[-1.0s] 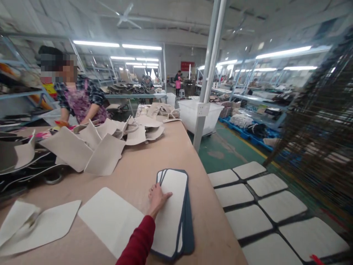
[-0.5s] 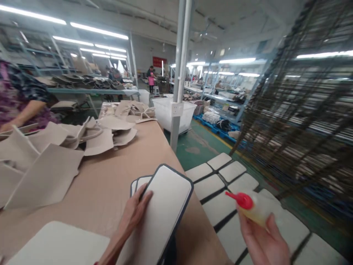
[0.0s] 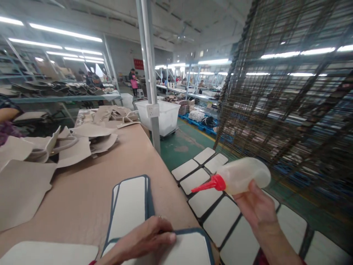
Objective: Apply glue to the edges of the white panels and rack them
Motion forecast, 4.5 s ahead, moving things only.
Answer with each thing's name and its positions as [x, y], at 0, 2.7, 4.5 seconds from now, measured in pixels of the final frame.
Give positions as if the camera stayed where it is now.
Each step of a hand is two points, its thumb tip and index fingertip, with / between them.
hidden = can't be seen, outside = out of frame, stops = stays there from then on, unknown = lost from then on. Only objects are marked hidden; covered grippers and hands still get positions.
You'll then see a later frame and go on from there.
white panel with dark blue border: [168, 254] [138, 231] [124, 239]
translucent glue bottle with red nozzle: [242, 176] [262, 170] hidden
left hand: [177, 237]/[169, 248] [166, 187]/[160, 187] [155, 181]/[147, 186]
right hand: [251, 178]/[246, 166] [272, 180]/[260, 154] unknown

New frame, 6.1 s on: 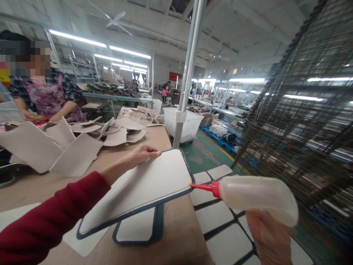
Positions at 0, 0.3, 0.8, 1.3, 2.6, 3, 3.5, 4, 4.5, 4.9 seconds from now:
white panel with dark blue border: [141, 189] [143, 195] [150, 199] [145, 200] [140, 203] [141, 203] [144, 205] [146, 204] [151, 210] [159, 218]
translucent glue bottle with red nozzle: [255, 196] [251, 190] [237, 169] [229, 168] [231, 162] [232, 161] [238, 150] [241, 162] [247, 169] [249, 171]
left hand: [165, 156]/[159, 160] [163, 155]/[158, 159] [161, 157]/[157, 164] [160, 159]/[157, 164] [156, 158]/[154, 164] [156, 160]/[155, 165] [158, 163]/[157, 169] [159, 162]/[158, 168] [166, 164]/[164, 169] [170, 168]/[167, 172]
right hand: [250, 202]/[264, 185] [246, 194]/[261, 182] [237, 173]/[247, 163] [230, 170]/[236, 162] [231, 166]/[237, 152] [233, 162]/[236, 154] [241, 154]/[246, 142] [242, 167]/[247, 152] [248, 170]/[255, 157] [251, 173]/[255, 166]

